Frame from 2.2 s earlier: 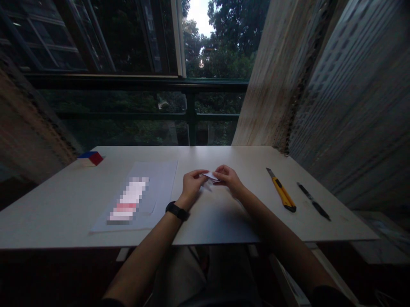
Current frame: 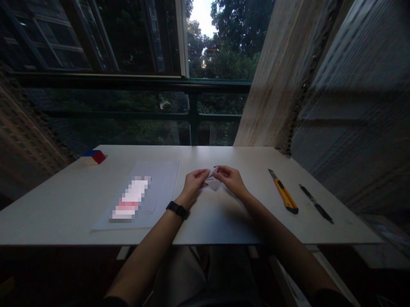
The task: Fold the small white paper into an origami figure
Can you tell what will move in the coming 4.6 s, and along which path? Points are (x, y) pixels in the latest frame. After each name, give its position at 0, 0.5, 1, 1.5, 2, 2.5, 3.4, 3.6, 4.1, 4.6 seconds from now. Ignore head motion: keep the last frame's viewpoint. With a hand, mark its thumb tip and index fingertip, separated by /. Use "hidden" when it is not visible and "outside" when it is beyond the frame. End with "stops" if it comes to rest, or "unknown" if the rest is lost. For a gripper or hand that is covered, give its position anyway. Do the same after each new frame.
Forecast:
right hand: (214, 175)/(212, 169) (217, 172)/(214, 173) (218, 171)/(215, 167) (216, 172)/(215, 167) (214, 176)/(214, 173) (213, 178)/(212, 174) (211, 180)/(214, 182) (213, 176)/(217, 180) (210, 178)/(213, 182) (212, 178)/(215, 179)

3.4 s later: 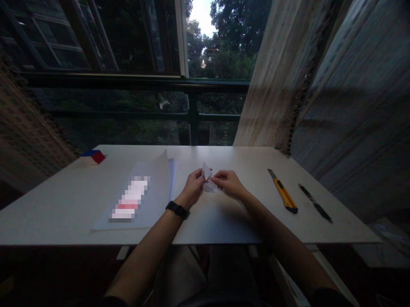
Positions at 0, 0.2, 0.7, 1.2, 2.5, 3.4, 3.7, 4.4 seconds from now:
left hand: (213, 176)/(212, 172) (207, 173)/(208, 167) (209, 175)/(203, 169) (211, 178)/(208, 173) (213, 179)/(213, 177) (217, 186)/(213, 178) (217, 184)/(212, 180) (212, 171)/(214, 176)
right hand: (211, 179)/(214, 182) (213, 175)/(216, 180) (209, 178)/(213, 181) (212, 178)/(215, 178) (216, 179)/(216, 176) (215, 182)/(215, 173) (216, 180)/(216, 173) (214, 177)/(220, 172)

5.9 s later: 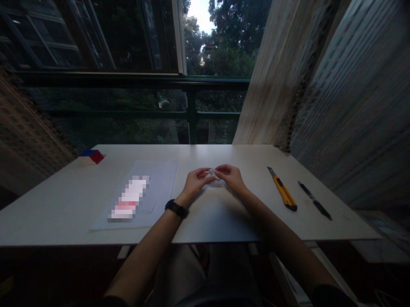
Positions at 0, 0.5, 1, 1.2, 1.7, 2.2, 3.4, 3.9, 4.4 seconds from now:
left hand: (215, 179)/(212, 171) (213, 177)/(211, 174) (211, 174)/(206, 173) (210, 172)/(205, 171) (214, 176)/(210, 171) (213, 175)/(210, 175) (216, 179)/(212, 177) (217, 182)/(212, 180) (215, 178)/(209, 176)

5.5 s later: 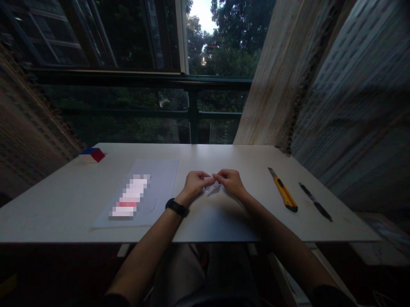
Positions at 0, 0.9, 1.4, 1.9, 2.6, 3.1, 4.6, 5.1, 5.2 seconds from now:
small white folded paper: (213, 185) (214, 184) (212, 179) (213, 177) (211, 176) (212, 176) (214, 181) stops
left hand: (216, 181)/(211, 180) (216, 178)/(214, 180) (213, 173)/(211, 175) (218, 178)/(213, 175) (212, 172)/(208, 174) (213, 174)/(211, 172) (212, 177)/(216, 177) stops
right hand: (213, 175)/(215, 180) (214, 172)/(217, 180) (213, 175)/(214, 171) (215, 170)/(217, 173) (211, 176)/(214, 172) (212, 175)/(214, 174) (213, 179)/(220, 181) stops

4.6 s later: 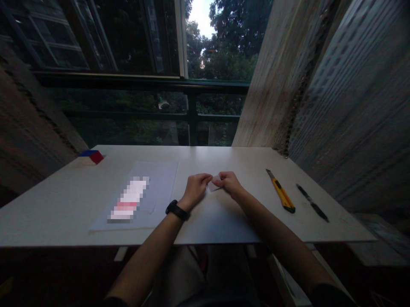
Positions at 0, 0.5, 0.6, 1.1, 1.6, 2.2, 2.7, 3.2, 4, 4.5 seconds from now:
right hand: (212, 181)/(219, 183) (212, 180)/(218, 181) (213, 179)/(218, 180) (213, 175)/(217, 179) (212, 179)/(214, 180) (215, 177)/(216, 173) (211, 181)/(214, 174) (211, 183)/(213, 174) (211, 180)/(211, 174) (214, 174)/(217, 180)

